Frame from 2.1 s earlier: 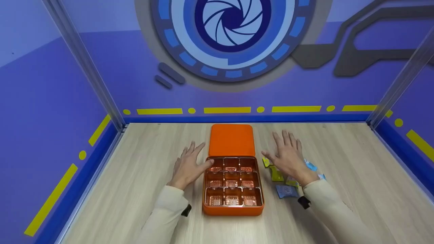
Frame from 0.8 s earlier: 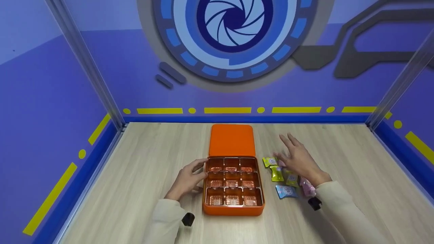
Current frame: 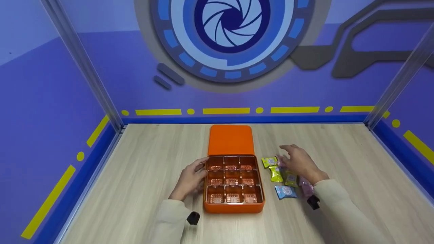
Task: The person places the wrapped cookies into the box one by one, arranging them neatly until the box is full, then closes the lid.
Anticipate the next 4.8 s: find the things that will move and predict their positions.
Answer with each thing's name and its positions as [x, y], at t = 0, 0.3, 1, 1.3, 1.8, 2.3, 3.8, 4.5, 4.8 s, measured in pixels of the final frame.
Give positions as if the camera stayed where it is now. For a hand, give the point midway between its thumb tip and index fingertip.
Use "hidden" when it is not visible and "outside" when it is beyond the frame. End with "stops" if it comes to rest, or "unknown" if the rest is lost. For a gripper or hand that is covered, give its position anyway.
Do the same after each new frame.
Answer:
pink wrapped cookie: [281, 161] [281, 158] [279, 160] [280, 160] [282, 158] [281, 156] [275, 154] [271, 156] [269, 157]
right hand: [282, 154] [280, 157] [278, 162] [280, 161] [282, 159] [280, 155] [278, 155] [274, 158] [272, 158]

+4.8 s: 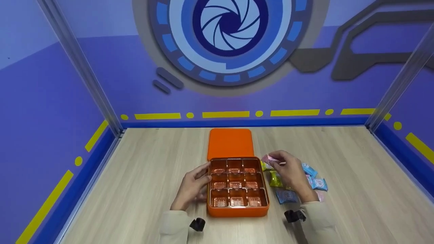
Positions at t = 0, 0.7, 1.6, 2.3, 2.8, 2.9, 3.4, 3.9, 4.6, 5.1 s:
pink wrapped cookie: [269, 160] [259, 163] [257, 164] [251, 168] [243, 172] [242, 172] [235, 177] [232, 181] [225, 188] [223, 192]
right hand: [272, 161] [263, 164] [259, 165] [254, 169] [247, 174] [245, 175] [239, 179] [234, 183] [228, 191] [226, 195]

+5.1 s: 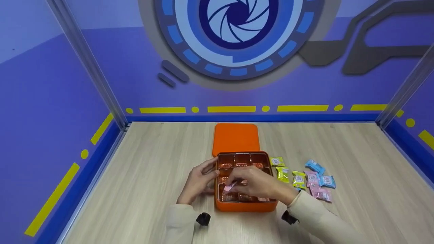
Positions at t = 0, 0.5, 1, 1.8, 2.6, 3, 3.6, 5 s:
right hand: [231, 190] [230, 193] [229, 193] [227, 196] [228, 196] [228, 196] [231, 188] [254, 171]

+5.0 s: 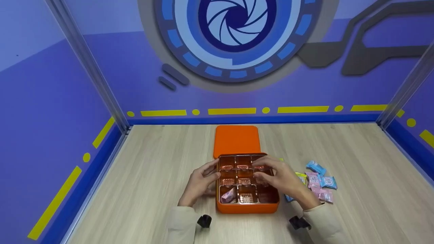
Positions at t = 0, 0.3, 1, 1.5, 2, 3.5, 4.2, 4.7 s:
right hand: [255, 173] [259, 171] [270, 165] [276, 162] [278, 162] [278, 169] [279, 170] [281, 169]

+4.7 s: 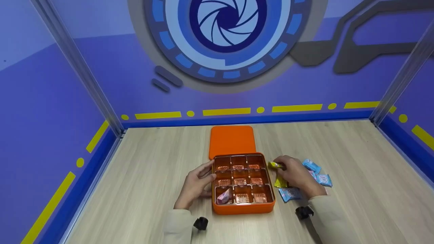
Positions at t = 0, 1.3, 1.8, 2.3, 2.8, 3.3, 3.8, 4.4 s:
yellow wrapped cookie: [275, 165] [276, 160] [275, 159] [272, 158] [266, 159] [260, 163] [261, 163] [255, 167]
right hand: [277, 168] [278, 163] [278, 161] [275, 161] [268, 163] [263, 166] [263, 167] [256, 170]

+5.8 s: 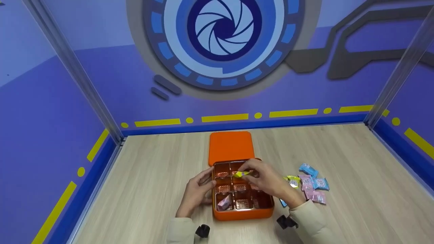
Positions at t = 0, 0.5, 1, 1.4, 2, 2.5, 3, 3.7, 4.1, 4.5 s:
yellow wrapped cookie: [241, 174] [238, 174] [235, 174] [232, 175] [226, 179] [224, 181] [223, 182] stops
right hand: [243, 178] [239, 177] [237, 177] [234, 178] [227, 181] [226, 183] [225, 184] stops

